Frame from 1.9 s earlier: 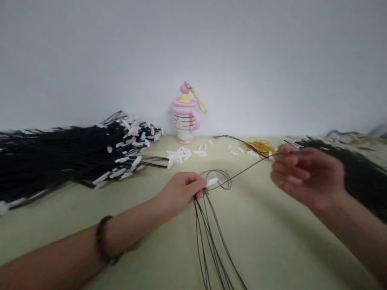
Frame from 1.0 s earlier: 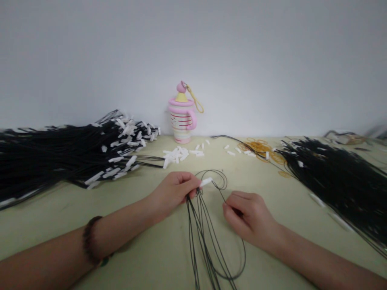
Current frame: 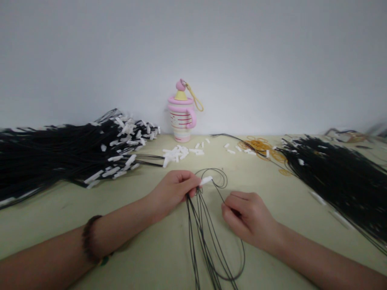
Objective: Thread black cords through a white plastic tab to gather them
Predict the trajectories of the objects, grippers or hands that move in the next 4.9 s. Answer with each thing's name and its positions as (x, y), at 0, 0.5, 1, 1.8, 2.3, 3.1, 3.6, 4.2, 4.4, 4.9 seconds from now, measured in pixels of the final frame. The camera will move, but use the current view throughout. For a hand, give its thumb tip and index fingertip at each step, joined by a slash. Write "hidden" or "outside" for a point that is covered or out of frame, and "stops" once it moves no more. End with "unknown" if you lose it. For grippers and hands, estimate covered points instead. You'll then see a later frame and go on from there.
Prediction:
bunch of black cords with white tabs: (198, 189) (202, 196) (205, 204) (205, 210) (201, 196) stops
left hand: (202, 181)/(201, 191) (206, 187)/(202, 198) (210, 195)/(206, 206) (211, 197)/(204, 209) (205, 186)/(202, 196) stops
right hand: (227, 208)/(233, 221) (224, 210)/(228, 215) (225, 210)/(223, 214) (229, 185)/(223, 180) (212, 221)/(213, 221) (324, 118)/(314, 119) (226, 205)/(234, 217) (227, 205)/(232, 215) stops

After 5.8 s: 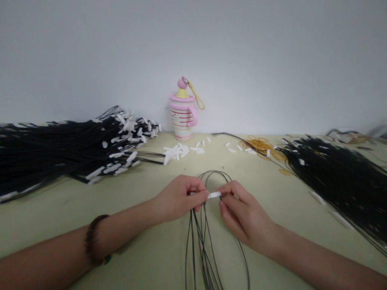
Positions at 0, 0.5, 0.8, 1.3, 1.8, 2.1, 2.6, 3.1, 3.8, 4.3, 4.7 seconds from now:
bunch of black cords with white tabs: (204, 202) (191, 173) (207, 228) (202, 192) (203, 192) (201, 191) (200, 190) (201, 190) (202, 194) (205, 202) (195, 178)
left hand: (209, 195)/(206, 204) (194, 160)/(190, 173) (212, 220)/(205, 229) (206, 182)/(204, 193) (206, 183)/(202, 196) (204, 182)/(200, 194) (204, 181)/(200, 193) (205, 181)/(202, 194) (206, 185)/(201, 197) (207, 194)/(205, 204) (198, 169)/(193, 183)
right hand: (225, 208)/(219, 211) (226, 200)/(222, 202) (238, 175)/(227, 171) (210, 223)/(211, 230) (214, 203)/(215, 214) (306, 133)/(297, 129) (236, 180)/(236, 190) (223, 201)/(229, 212) (224, 203)/(226, 213) (225, 209)/(222, 214) (225, 199)/(218, 198)

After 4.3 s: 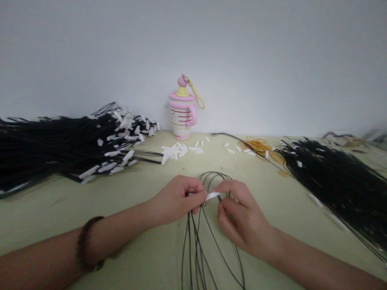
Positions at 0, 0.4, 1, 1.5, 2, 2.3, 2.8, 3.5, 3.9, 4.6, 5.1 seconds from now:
bunch of black cords with white tabs: (204, 203) (194, 179) (199, 179) (212, 248) (203, 200) (201, 193) (198, 187) (200, 193) (200, 193) (205, 204) (207, 204)
left hand: (206, 195)/(203, 205) (198, 169)/(191, 184) (203, 171)/(198, 184) (216, 228)/(206, 241) (208, 193)/(202, 205) (204, 184)/(200, 197) (199, 178)/(200, 189) (204, 185)/(201, 197) (204, 185)/(202, 196) (210, 195)/(207, 205) (212, 197)/(209, 208)
right hand: (224, 211)/(221, 216) (224, 201)/(217, 199) (243, 169)/(244, 174) (229, 205)/(226, 203) (231, 205)/(219, 196) (222, 230)/(204, 227) (269, 153)/(269, 154) (224, 203)/(232, 218) (225, 203)/(235, 216) (225, 211)/(220, 216) (225, 210)/(222, 217)

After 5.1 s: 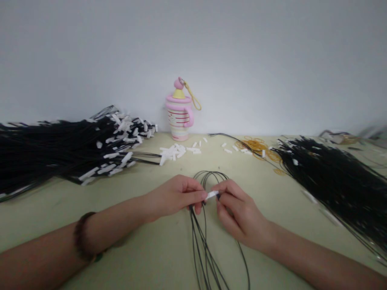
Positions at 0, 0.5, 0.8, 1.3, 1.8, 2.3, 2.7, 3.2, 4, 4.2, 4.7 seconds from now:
bunch of black cords with white tabs: (204, 202) (205, 200) (194, 176) (205, 220) (201, 192) stops
left hand: (208, 195)/(205, 206) (209, 193)/(204, 200) (195, 169)/(192, 177) (210, 216)/(204, 225) (204, 185)/(201, 193) stops
right hand: (220, 208)/(218, 215) (220, 207)/(216, 210) (224, 189)/(217, 186) (234, 170)/(228, 166) (205, 223)/(209, 227) (212, 216)/(200, 224) (204, 232)/(202, 230) (208, 222)/(209, 215) (280, 136)/(276, 136) (240, 178)/(240, 184) (221, 213)/(222, 224)

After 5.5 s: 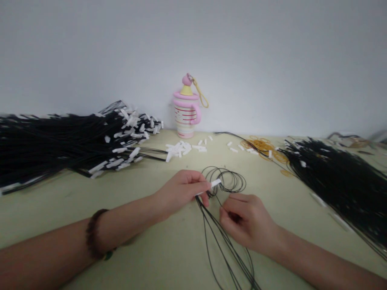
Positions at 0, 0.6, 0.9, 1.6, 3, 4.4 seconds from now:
bunch of black cords with white tabs: (210, 191) (210, 190) (210, 191) (210, 192) (203, 175) (208, 190)
left hand: (213, 184)/(211, 194) (212, 185)/(210, 196) (212, 184)/(210, 196) (212, 185)/(211, 197) (204, 169)/(204, 177) (211, 184)/(209, 194)
right hand: (225, 213)/(230, 225) (227, 212)/(230, 224) (227, 213)/(229, 225) (226, 213)/(230, 224) (226, 202)/(218, 200) (217, 211)/(223, 226)

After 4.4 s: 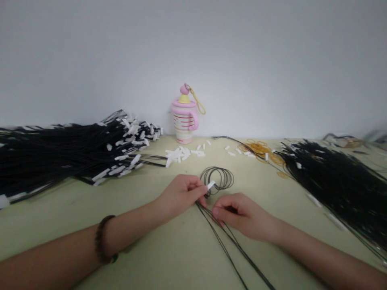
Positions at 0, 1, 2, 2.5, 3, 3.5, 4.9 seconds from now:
bunch of black cords with white tabs: (207, 193) (204, 191) (206, 192) (208, 193) (210, 197) (207, 185) (205, 189)
right hand: (216, 213)/(222, 228) (237, 186)/(234, 191) (224, 208)/(226, 217) (224, 208)/(225, 217) (222, 210)/(223, 218) (219, 206)/(219, 215) (218, 222)/(218, 227)

